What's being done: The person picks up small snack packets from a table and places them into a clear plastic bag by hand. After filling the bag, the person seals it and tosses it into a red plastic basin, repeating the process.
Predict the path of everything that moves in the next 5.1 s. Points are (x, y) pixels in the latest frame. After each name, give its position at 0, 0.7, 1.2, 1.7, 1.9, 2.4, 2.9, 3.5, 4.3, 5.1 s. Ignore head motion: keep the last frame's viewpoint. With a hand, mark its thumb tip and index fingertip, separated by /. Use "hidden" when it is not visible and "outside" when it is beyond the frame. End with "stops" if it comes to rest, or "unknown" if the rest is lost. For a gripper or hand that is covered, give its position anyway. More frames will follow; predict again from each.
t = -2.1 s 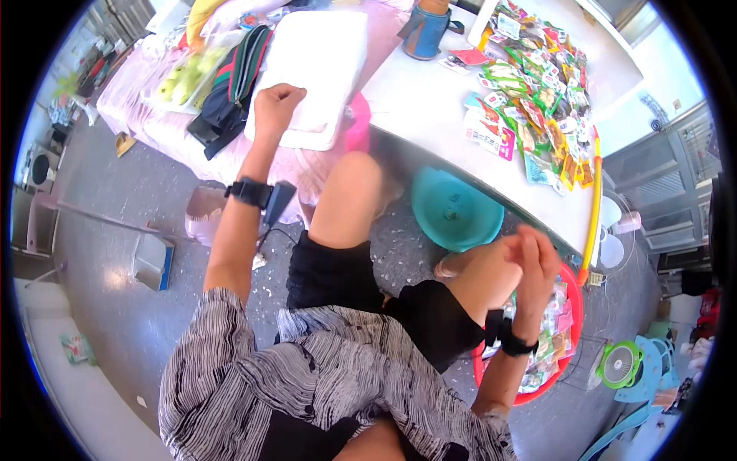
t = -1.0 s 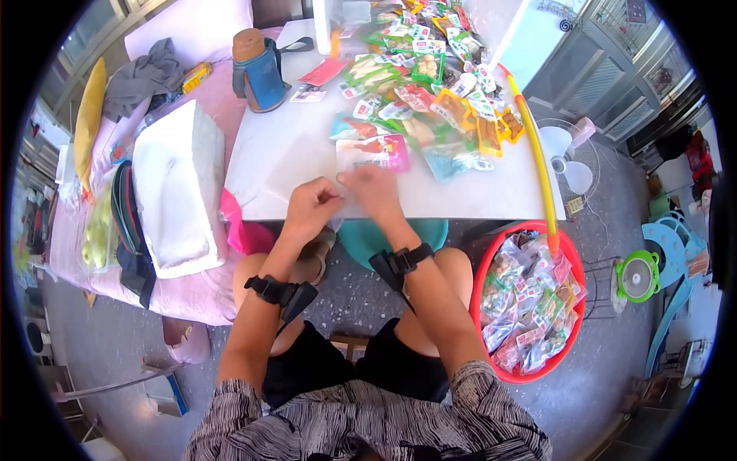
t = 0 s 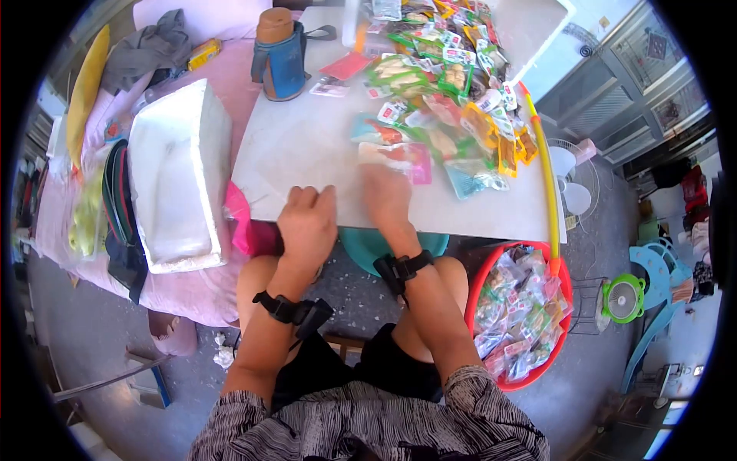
clear plastic bag: (299, 164) (295, 170) (294, 167) (296, 164) (299, 168) (296, 175) (297, 173) (315, 164) (298, 162) (302, 168)
red snack packet: (347, 67) (347, 67) (349, 61) (394, 76) (399, 166) (375, 204) (315, 173) (317, 155) (304, 154) (306, 159)
red snack packet: (444, 109) (444, 109) (444, 109) (444, 109) (444, 109) (444, 109) (444, 109) (444, 109) hidden (412, 213)
left hand: (327, 202)/(331, 191) (324, 206)/(322, 208) (322, 207)/(320, 209) (325, 198)/(320, 204) (329, 195)/(324, 201) (332, 204)/(335, 195) (334, 200)/(338, 182) (337, 207)/(345, 189) (328, 199)/(325, 199) (334, 199)/(331, 199)
right hand: (364, 173)/(364, 169) (355, 101)/(365, 98) (343, 79)/(347, 79) (414, 101)/(414, 105) (438, 197)/(432, 196) (405, 225)/(399, 226) (348, 197)/(346, 204) (355, 186)/(350, 183) (454, 144)/(452, 137) (434, 236)/(427, 226)

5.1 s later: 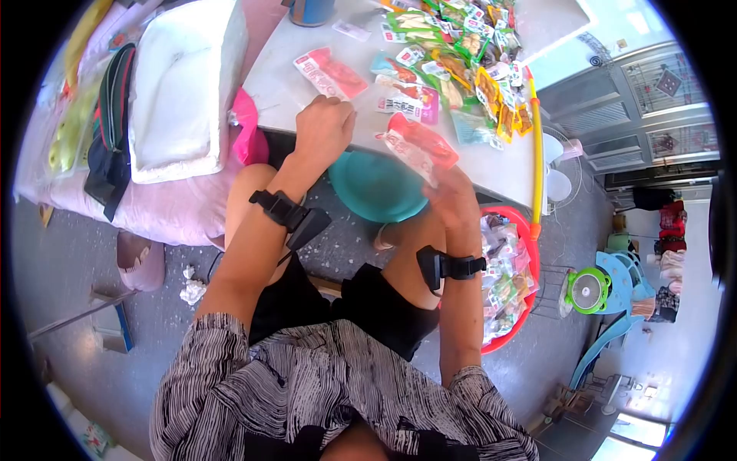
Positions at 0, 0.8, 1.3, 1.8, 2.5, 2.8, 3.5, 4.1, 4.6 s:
red snack packet: (330, 74) (316, 68) (328, 67) (330, 72) (329, 76) stops
red snack packet: (418, 145) (336, 94) (314, 85) (307, 86) (303, 93) stops
red snack packet: hidden hidden hidden hidden hidden hidden hidden (441, 15) (456, 62)
left hand: (350, 116)/(347, 115) (355, 117)/(360, 105) (352, 115)/(356, 107) (351, 103)/(351, 98) (344, 124)/(347, 110) (345, 123)/(347, 111) stops
right hand: (440, 165)/(434, 157) (362, 113)/(352, 119) (348, 110)/(342, 112) (363, 110)/(353, 110) (506, 113)/(499, 109) (479, 104)/(501, 83) (461, 27)/(461, 28) (465, 22)/(465, 23) (471, 81)/(475, 84)

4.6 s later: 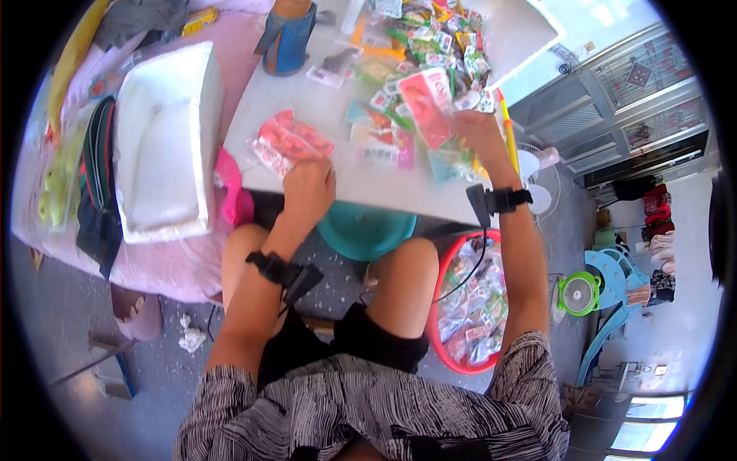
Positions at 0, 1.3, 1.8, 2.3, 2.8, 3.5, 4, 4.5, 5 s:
clear plastic bag: (293, 145) (284, 153) (286, 148) (286, 147) (291, 139) (291, 137) (315, 145) (411, 354) (451, 397)
red snack packet: (283, 149) (273, 151) (271, 154) (269, 154) (273, 146) (274, 144) hidden hidden hidden
red snack packet: (428, 106) (331, 173) (294, 142) (290, 141) (295, 134) (296, 129) (319, 143) (411, 359) hidden
left hand: (329, 175)/(325, 172) (320, 178)/(320, 173) (322, 181)/(322, 173) (318, 177)/(324, 163) (318, 181)/(322, 169) (326, 193)/(323, 173) (322, 183)/(325, 170) (393, 321)/(403, 314) (443, 399)/(459, 395)
right hand: (444, 125)/(448, 125) (346, 177)/(342, 175) (340, 173)/(343, 165) (330, 172)/(342, 160) (334, 162)/(329, 163) (348, 145)/(363, 142) (369, 135)/(366, 131) (428, 342)/(441, 318) (458, 405)/(459, 402)

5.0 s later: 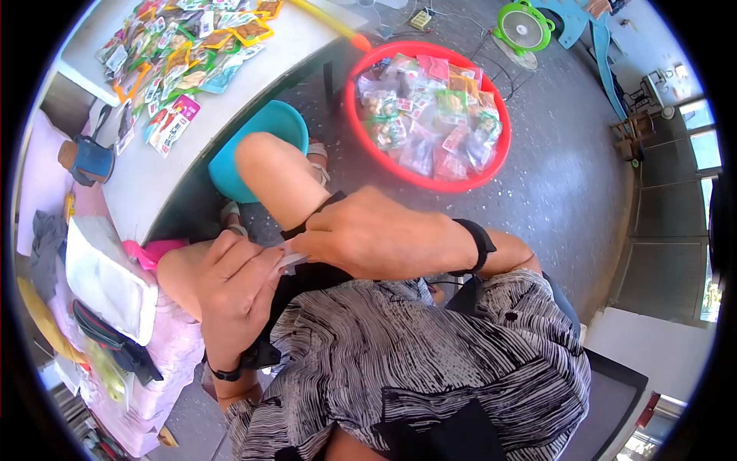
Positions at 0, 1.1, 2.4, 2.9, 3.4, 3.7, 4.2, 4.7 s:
clear plastic bag: (288, 258) (417, 97) hidden hidden hidden hidden hidden hidden
clear plastic bag: hidden hidden hidden hidden (131, 302) (126, 295) (126, 190) (120, 181)
left hand: (278, 266)/(278, 251) (217, 258)/(215, 253) (219, 269)/(217, 263) (135, 320)/(123, 312) (128, 309)/(128, 309) (121, 299)/(124, 303) (151, 180)/(148, 190) (140, 182)/(140, 187)
right hand: (334, 256)/(332, 251) (436, 82)/(440, 88) (398, 163)/(402, 163) (282, 140)/(278, 135) (247, 169)/(243, 163) (214, 187)/(212, 185) (145, 171)/(155, 171) (159, 164)/(161, 166)

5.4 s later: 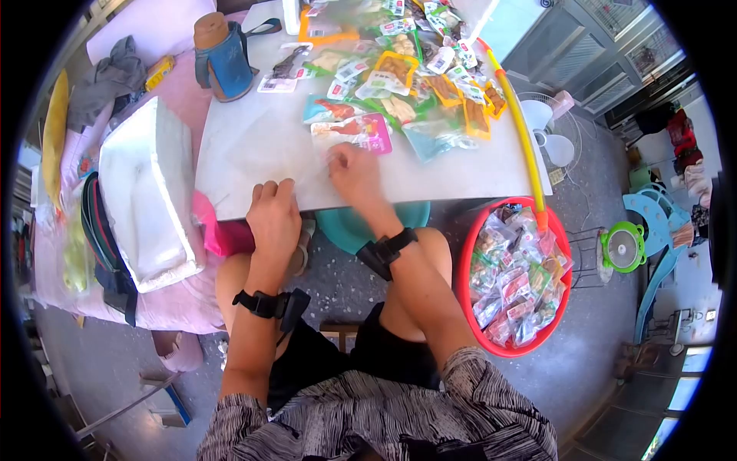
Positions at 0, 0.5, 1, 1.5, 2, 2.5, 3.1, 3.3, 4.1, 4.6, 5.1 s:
clear plastic bag: (272, 152) (260, 152) (253, 156) (253, 160) (251, 161) (265, 154) (265, 152) (263, 152) (261, 157) (262, 157) (253, 161)
yellow snack packet: (388, 75) (385, 77) (388, 123) (349, 200) (302, 171) (271, 146) (267, 145) (267, 144) (268, 146) (268, 146) (261, 148)
yellow snack packet: (476, 115) (476, 115) (476, 115) (476, 115) (476, 115) (476, 115) (476, 115) (476, 115) (404, 159) (397, 165) (424, 152)
left hand: (288, 197)/(290, 184) (282, 195)/(283, 190) (287, 193)/(285, 182) (285, 193)/(285, 192) (283, 195)/(293, 170) (284, 198)/(289, 177) (274, 198)/(277, 178) (274, 195)/(275, 179) (279, 195)/(276, 186) stops
right hand: (331, 159)/(333, 153) (397, 80)/(402, 81) (410, 117)/(407, 113) (364, 194)/(362, 185) (327, 176)/(327, 164) (311, 167)/(308, 166) (305, 172)/(301, 166) (403, 133)/(401, 130) (438, 149)/(427, 133) (400, 180)/(431, 184) (423, 177)/(428, 172)

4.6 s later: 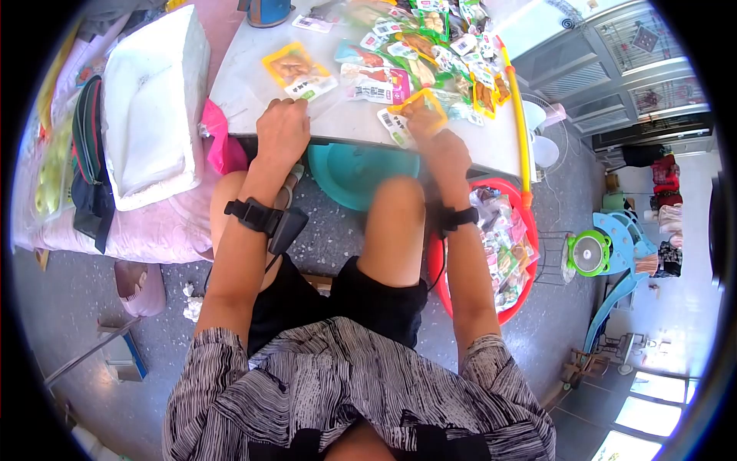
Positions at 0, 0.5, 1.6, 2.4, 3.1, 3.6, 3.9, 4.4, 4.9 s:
clear plastic bag: (294, 78) (286, 79) (275, 83) (284, 77) (289, 75) (284, 76) (279, 76) (273, 79) (267, 79)
yellow snack packet: (298, 71) (290, 72) (272, 64) (300, 66) (305, 66) (301, 67) (296, 67) (287, 66) (278, 64)
yellow snack packet: (412, 119) (436, 112) (276, 95) (266, 76) (279, 71) (268, 78) (260, 79) (250, 86) (242, 83)
yellow snack packet: (484, 95) (484, 95) (484, 95) (484, 95) (490, 96) (419, 128) (416, 131) (385, 143) (345, 111)
left hand: (303, 119)/(300, 111) (305, 114)/(299, 107) (300, 114)/(295, 102) (296, 113)/(295, 111) (295, 110)/(295, 111) (297, 113)/(294, 112) (296, 113)/(293, 111) (298, 111)/(294, 110) (292, 104)/(290, 102)
right hand: (415, 130)/(439, 142) (438, 131)/(442, 129) (325, 115)/(319, 109) (398, 106)/(394, 114) (492, 109)/(493, 114) (417, 153)/(410, 152) (427, 150)/(447, 128) (409, 143)/(408, 135) (360, 110)/(362, 99)

